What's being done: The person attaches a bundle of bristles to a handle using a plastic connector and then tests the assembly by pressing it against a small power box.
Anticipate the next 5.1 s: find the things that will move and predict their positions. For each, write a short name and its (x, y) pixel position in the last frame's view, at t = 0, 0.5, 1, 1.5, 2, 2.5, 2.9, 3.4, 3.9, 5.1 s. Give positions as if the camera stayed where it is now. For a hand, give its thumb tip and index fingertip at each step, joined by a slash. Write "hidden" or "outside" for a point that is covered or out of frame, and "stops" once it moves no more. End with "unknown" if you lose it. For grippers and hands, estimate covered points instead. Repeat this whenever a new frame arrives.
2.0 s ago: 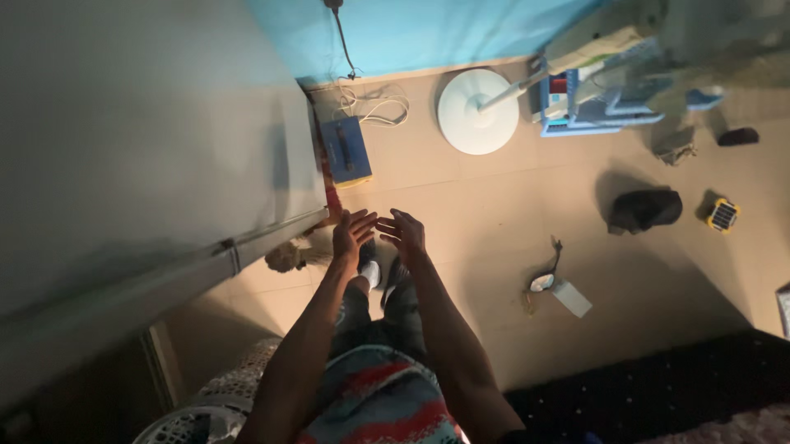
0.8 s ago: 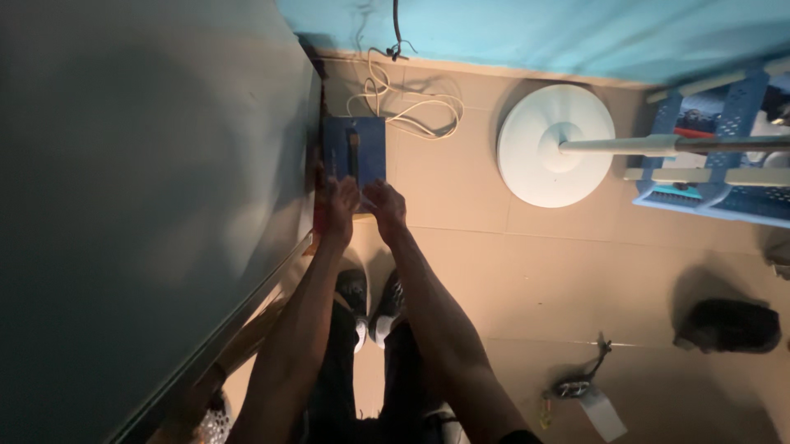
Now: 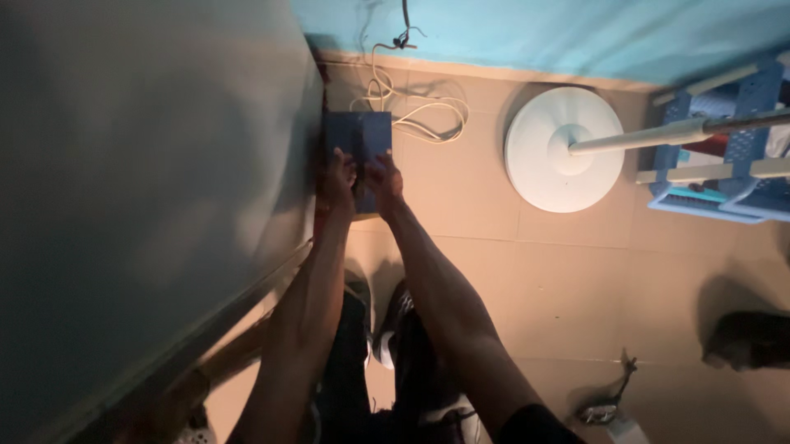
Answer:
blue power box: (359, 160) (382, 171) (423, 216) (468, 355) outside outside outside outside outside outside
left hand: (336, 147)/(350, 152) (355, 148)/(373, 160) (385, 213)/(402, 224) (422, 318)/(442, 312) outside outside outside outside outside outside
right hand: (390, 153)/(376, 155) (420, 150)/(392, 158) (459, 219)/(429, 216) (519, 356)/(486, 364) outside outside outside outside outside outside

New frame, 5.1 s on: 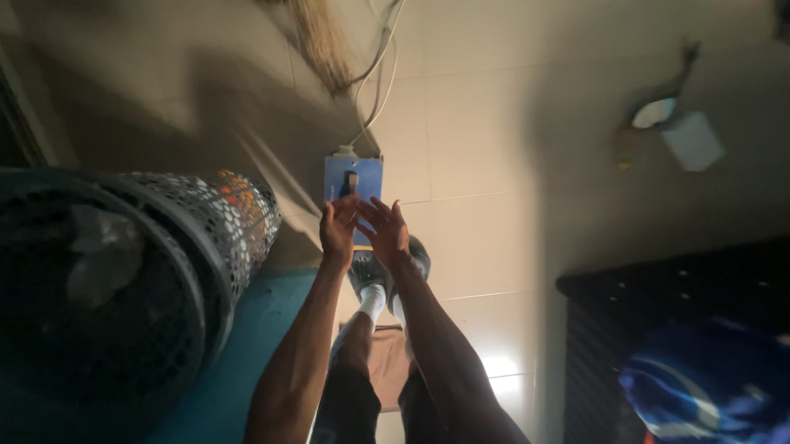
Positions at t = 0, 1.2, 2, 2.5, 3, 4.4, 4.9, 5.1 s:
straw hand broom: (318, 35) (318, 35) (318, 35) outside outside (548, 66) (434, 128) (443, 131)
left hand: (323, 205)/(347, 200) (584, 310)/(658, 229) outside outside outside outside/(782, 42) (558, 87)/(543, 92) (537, 53)/(526, 65)
right hand: (399, 204)/(371, 198) outside/(779, 238) outside outside outside (691, 167)/(660, 149) (488, 193)/(481, 193) (489, 161)/(483, 160)

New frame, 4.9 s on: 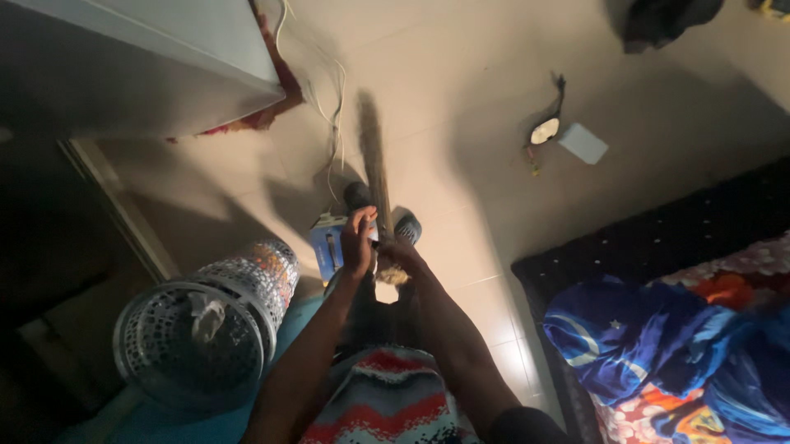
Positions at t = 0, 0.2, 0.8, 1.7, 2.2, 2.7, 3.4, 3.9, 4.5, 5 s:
straw hand broom: (378, 187) (387, 180) (354, 164) (396, 144) (341, 122) (323, 102) (336, 61) (334, 37) (283, 39) (305, 34)
left hand: (365, 219)/(371, 212) (361, 200)/(368, 196) (333, 178)/(348, 178) (311, 163)/(328, 163) (302, 140)/(321, 140) (300, 99)/(319, 100) (280, 61)/(301, 64) (258, 33)/(281, 42) (238, 17)/(261, 26) (249, 23)/(270, 29)
right hand: (378, 248)/(377, 247) (384, 225)/(384, 223) (361, 218)/(371, 206) (381, 193)/(392, 182) (355, 165)/(357, 152) (344, 143)/(347, 130) (338, 104)/(344, 91) (322, 85)/(336, 75) (293, 93)/(301, 78) (308, 86)/(319, 74)

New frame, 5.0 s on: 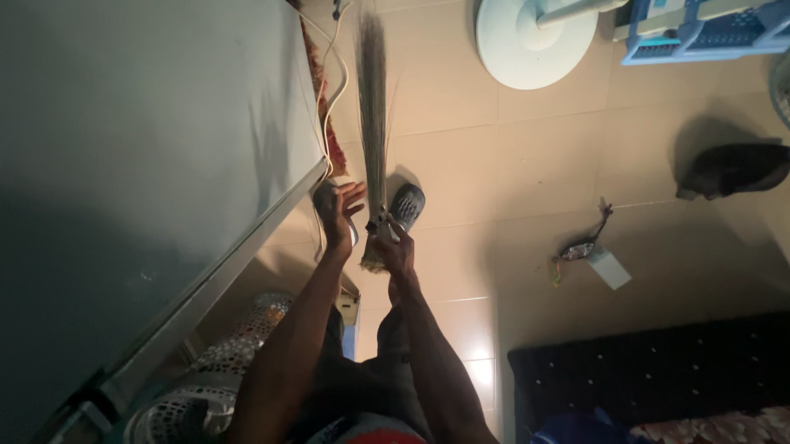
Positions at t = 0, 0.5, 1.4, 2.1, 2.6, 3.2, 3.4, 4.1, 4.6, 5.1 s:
straw hand broom: (374, 142) (391, 130) (362, 106) (395, 105) (407, 103) (396, 93) (388, 106) (395, 100) (398, 113) (421, 128)
left hand: (335, 189)/(352, 183) (333, 183)/(351, 178) (323, 184)/(339, 178) (329, 180)/(349, 174) (334, 181)/(354, 174) (334, 184)/(353, 177) (337, 184)/(357, 177) (353, 182)/(371, 176) stops
right hand: (376, 237)/(388, 217) (390, 220)/(400, 199) (371, 188)/(384, 168) (388, 196)/(396, 180) (399, 181)/(407, 167) (398, 168)/(403, 157) (386, 195)/(390, 178) (392, 174)/(399, 161) (385, 198)/(391, 182) (392, 204)/(403, 184)

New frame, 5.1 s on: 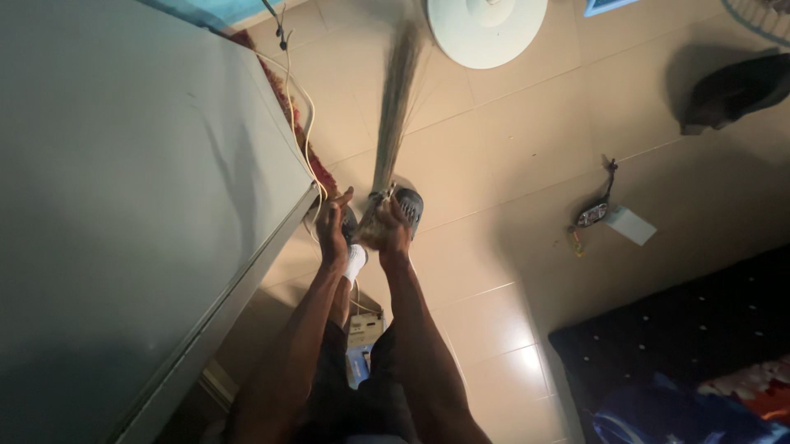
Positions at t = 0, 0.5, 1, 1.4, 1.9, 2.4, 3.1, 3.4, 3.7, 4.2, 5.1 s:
straw hand broom: (390, 130) (415, 132) (395, 133) (428, 168) (458, 174) (393, 192) (431, 214) (440, 198) (357, 153) (334, 110) (391, 99)
left hand: (330, 203)/(349, 192) (334, 202)/(352, 192) (344, 205)/(361, 196) (361, 214)/(380, 207) (375, 229)/(392, 223) (388, 243)/(403, 237) (392, 244)/(407, 237) (380, 232)/(395, 228) (350, 206)/(368, 202) (321, 163)/(343, 163) (325, 157)/(347, 159)
right hand: (380, 212)/(387, 189) (399, 201)/(399, 191) (387, 214)/(391, 200) (409, 254)/(420, 237) (439, 242)/(443, 232) (390, 273)/(398, 256) (419, 291)/(428, 273) (415, 279)/(418, 274) (370, 230)/(380, 213) (342, 195)/(358, 175) (382, 174)/(383, 162)

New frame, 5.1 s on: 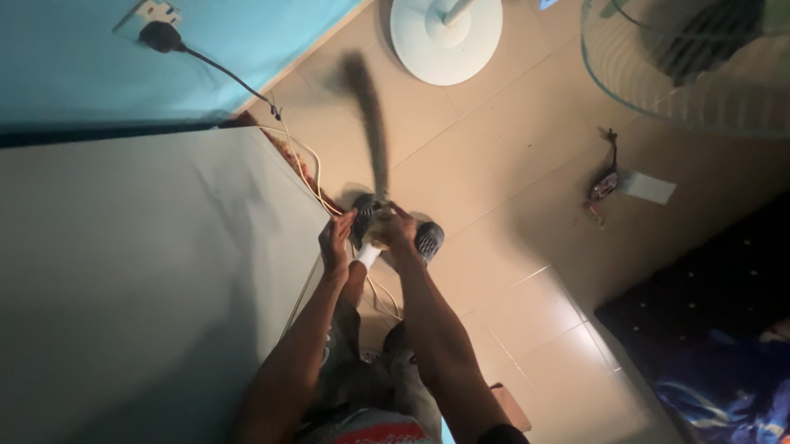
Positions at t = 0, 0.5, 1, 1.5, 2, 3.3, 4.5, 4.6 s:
straw hand broom: (377, 148) (402, 188) (418, 224) (469, 249) (513, 252) (457, 232) (491, 289) (492, 291)
left hand: (332, 216)/(351, 211) (359, 228)/(378, 225) (391, 246)/(405, 243) (426, 281)/(437, 276) (453, 296)/(460, 290) (450, 293)/(457, 287) (483, 305)/(484, 299) (483, 304)/(483, 299)
right hand: (385, 212)/(383, 201) (400, 247)/(403, 236) (417, 286)/(424, 272) (465, 306)/(462, 302) (493, 310)/(498, 299) (450, 282)/(446, 280) (491, 343)/(488, 336) (485, 347)/(484, 340)

